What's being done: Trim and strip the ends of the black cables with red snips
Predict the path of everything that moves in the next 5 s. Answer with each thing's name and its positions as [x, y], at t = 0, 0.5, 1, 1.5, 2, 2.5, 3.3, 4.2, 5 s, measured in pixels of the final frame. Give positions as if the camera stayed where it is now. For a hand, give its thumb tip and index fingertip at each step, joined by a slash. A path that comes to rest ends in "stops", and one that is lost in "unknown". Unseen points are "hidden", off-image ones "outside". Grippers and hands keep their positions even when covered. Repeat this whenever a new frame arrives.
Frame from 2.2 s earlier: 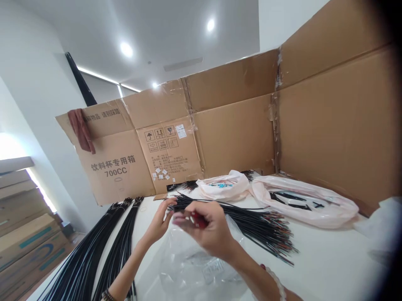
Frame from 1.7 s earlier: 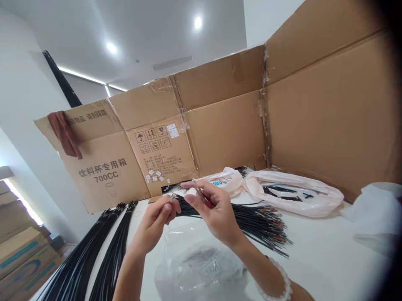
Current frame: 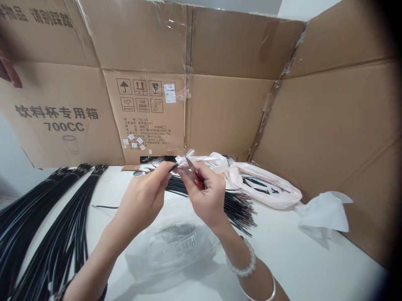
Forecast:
red thread snips: [195, 175] [214, 179] [202, 173] [226, 160] [206, 170] [204, 164] [216, 190] [202, 185] [204, 176]
single black cable: [113, 207] [109, 208] [116, 207] [162, 171] [169, 174] [169, 177] [161, 181] [159, 179] [170, 198]
left hand: [167, 174]/[174, 171] [167, 174]/[173, 173] [164, 180]/[177, 177] [164, 174]/[175, 176] [165, 176]/[179, 172] [159, 180]/[179, 183] [161, 180]/[173, 183] [159, 176]/[173, 181] [169, 194]/[173, 206]
right hand: [182, 173]/[180, 172] [189, 167]/[191, 158] [192, 170]/[191, 172] [201, 161]/[194, 159] [176, 177]/[180, 175] [183, 177]/[185, 179] [175, 195]/[190, 185] [166, 192]/[175, 175] [182, 211]/[177, 200]

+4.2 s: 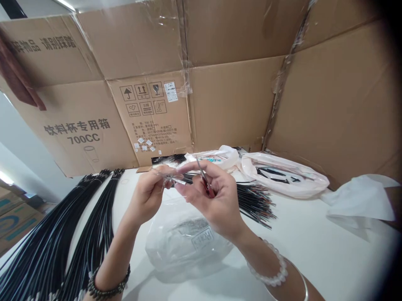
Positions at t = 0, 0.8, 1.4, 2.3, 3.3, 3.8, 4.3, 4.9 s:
red thread snips: [205, 180] [208, 171] [208, 169] [182, 223] [202, 206] [203, 161] [200, 158] [211, 162]
single black cable: [166, 177] [179, 195] [181, 186] [165, 171] [176, 178] [129, 163] [164, 181] [176, 182]
left hand: [166, 175]/[180, 178] [177, 191]/[183, 202] [175, 184]/[179, 196] [165, 173]/[172, 179] [173, 174]/[176, 187] [136, 163]/[145, 172] [164, 183]/[176, 182] [173, 183]/[183, 185]
right hand: [170, 189]/[179, 172] [188, 206]/[183, 196] [185, 192]/[192, 188] [181, 196]/[172, 179] [192, 183]/[185, 181] [199, 146]/[200, 162] [192, 162]/[186, 169] [187, 180]/[185, 178]

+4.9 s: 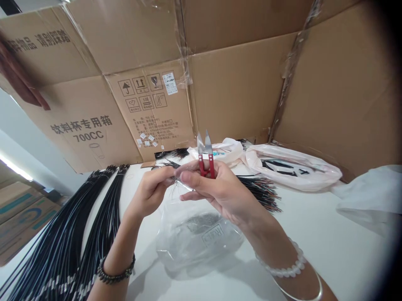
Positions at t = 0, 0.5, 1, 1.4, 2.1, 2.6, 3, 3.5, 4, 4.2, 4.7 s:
red thread snips: [206, 157] [201, 158] [213, 151] [234, 163] [222, 265] [222, 251] outside outside [247, 270] [236, 263] [225, 192]
single black cable: [174, 177] [179, 179] [177, 180] [93, 180] [110, 213] [121, 235] [131, 237] [105, 238] [98, 247] [111, 236] [151, 247]
clear plastic bag of scraps: [200, 232] [200, 232] [200, 232] [200, 232] [204, 227] [207, 234] [210, 237] [202, 240] [195, 248] [201, 226] [194, 224]
left hand: [171, 179]/[181, 181] [173, 180]/[185, 183] [177, 180]/[175, 189] [156, 182]/[154, 186] unknown
right hand: [179, 178]/[181, 174] [180, 174]/[187, 180] [186, 160]/[195, 167] [231, 167]/[235, 174] [231, 239]/[227, 245] [231, 234]/[221, 237] [234, 278]/[226, 268] [228, 276]/[224, 264] [231, 267]/[235, 248] [233, 253]/[224, 241] [216, 198]/[218, 195]

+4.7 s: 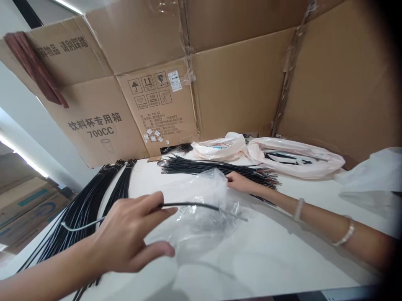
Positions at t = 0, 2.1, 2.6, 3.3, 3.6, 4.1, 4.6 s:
red thread snips: [227, 180] hidden hidden [227, 172] [229, 196] [237, 200] [235, 207]
single black cable: [160, 206] [169, 152] [168, 154] [160, 171] [148, 190] [168, 155] [86, 179]
clear plastic bag of scraps: [198, 209] [177, 204] [181, 204] [187, 205] [188, 214] [183, 215] [184, 214]
left hand: [170, 244]/[175, 211] [181, 167]/[175, 170] [180, 169]/[172, 172] [181, 175]/[173, 179] [188, 185]/[179, 186] [176, 170]/[177, 160] [136, 174]/[152, 175]

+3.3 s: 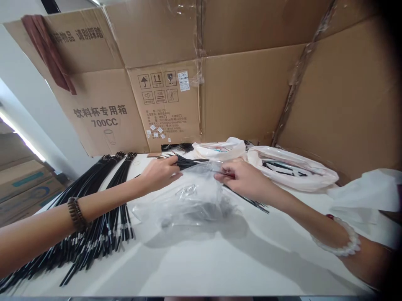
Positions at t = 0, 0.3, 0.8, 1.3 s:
red thread snips: [225, 174] [224, 197] [232, 202] [229, 208]
single black cable: [160, 166] [147, 183] [171, 152] [92, 164]
clear plastic bag of scraps: [183, 201] [183, 210] stops
left hand: [181, 173]/[172, 175] [186, 183]/[177, 183] [177, 167]/[178, 157] [139, 165]/[153, 169]
right hand: [215, 175]/[228, 183] [219, 201]/[229, 208] [222, 212]/[221, 203] [225, 213]/[227, 210]

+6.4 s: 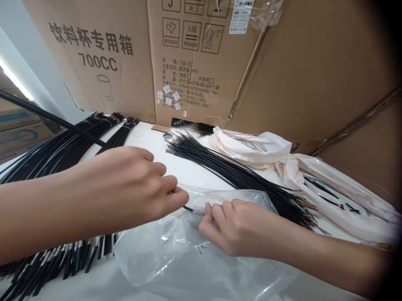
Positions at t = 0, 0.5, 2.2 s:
clear plastic bag of scraps: [198, 247] [196, 250] [201, 257]

